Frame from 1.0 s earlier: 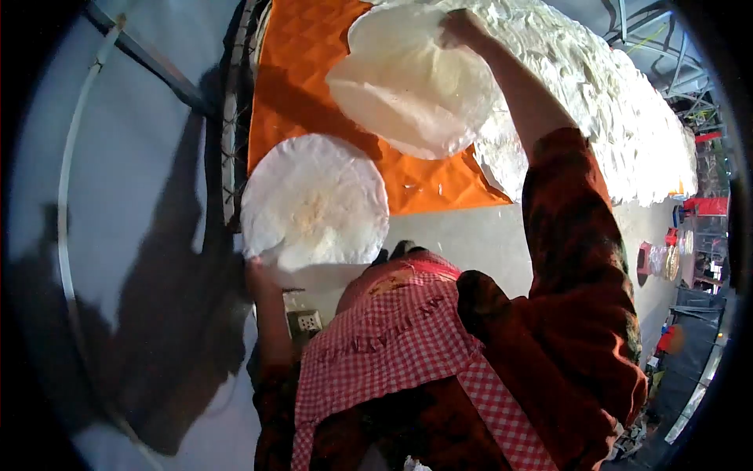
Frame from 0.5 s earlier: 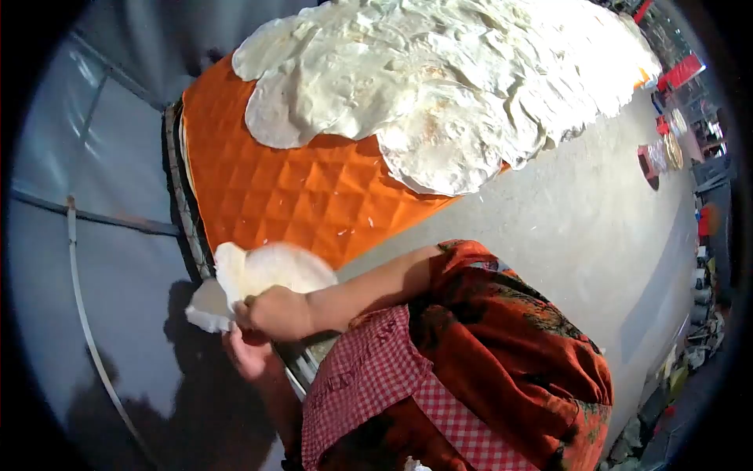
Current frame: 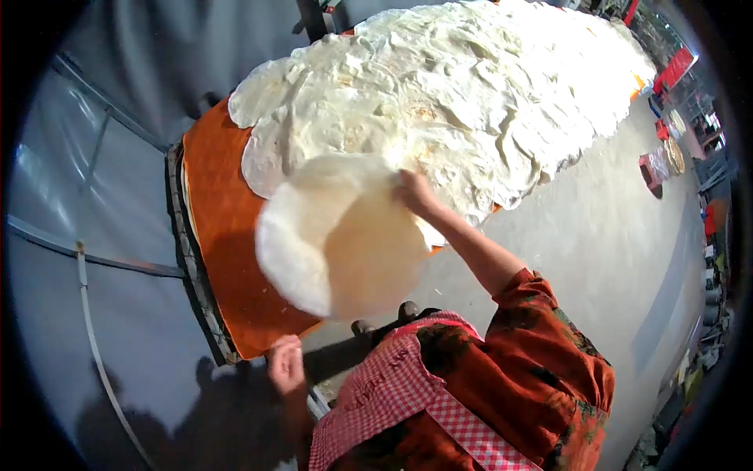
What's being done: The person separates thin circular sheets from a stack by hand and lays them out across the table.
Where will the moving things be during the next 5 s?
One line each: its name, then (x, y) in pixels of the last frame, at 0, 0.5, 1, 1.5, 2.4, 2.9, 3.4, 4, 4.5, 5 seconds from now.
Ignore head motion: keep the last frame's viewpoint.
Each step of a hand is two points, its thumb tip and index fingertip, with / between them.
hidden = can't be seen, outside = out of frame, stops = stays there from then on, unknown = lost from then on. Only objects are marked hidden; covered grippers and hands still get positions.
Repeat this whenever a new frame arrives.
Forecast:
thin white circular sheet: (341, 235) (357, 232) (325, 242) stops
stack of thin white circular sheets: hidden hidden outside outside (392, 464) (216, 340) (261, 283) (194, 271) (252, 289) (258, 279)
left hand: (299, 355)/(300, 351) (341, 385)/(339, 382) (380, 410)/(382, 409) (447, 402)/(447, 400) outside (223, 407)/(220, 387) (217, 339)/(227, 321) (210, 334)/(227, 314) (208, 334)/(213, 316) (218, 322)/(221, 317)
right hand: (394, 192)/(392, 188) (400, 169)/(401, 166) (334, 376)/(331, 375) outside outside (247, 396)/(237, 405) (237, 343)/(230, 327) (168, 292)/(166, 288) (246, 311)/(236, 301) (224, 324)/(225, 316)

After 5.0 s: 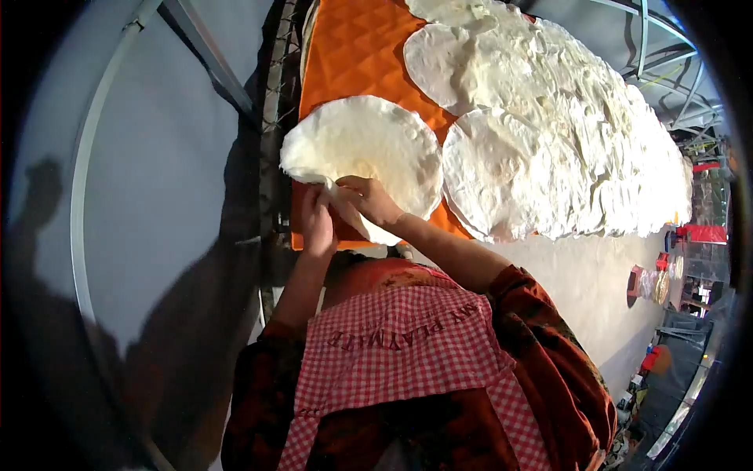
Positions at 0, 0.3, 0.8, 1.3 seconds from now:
left hand: (323, 189)/(327, 184) (332, 189)/(336, 185) (342, 197)/(341, 194) (338, 206)/(329, 193)
right hand: (341, 196)/(338, 186) (348, 197)/(343, 189) (360, 190)/(359, 192) (358, 195)/(352, 195)

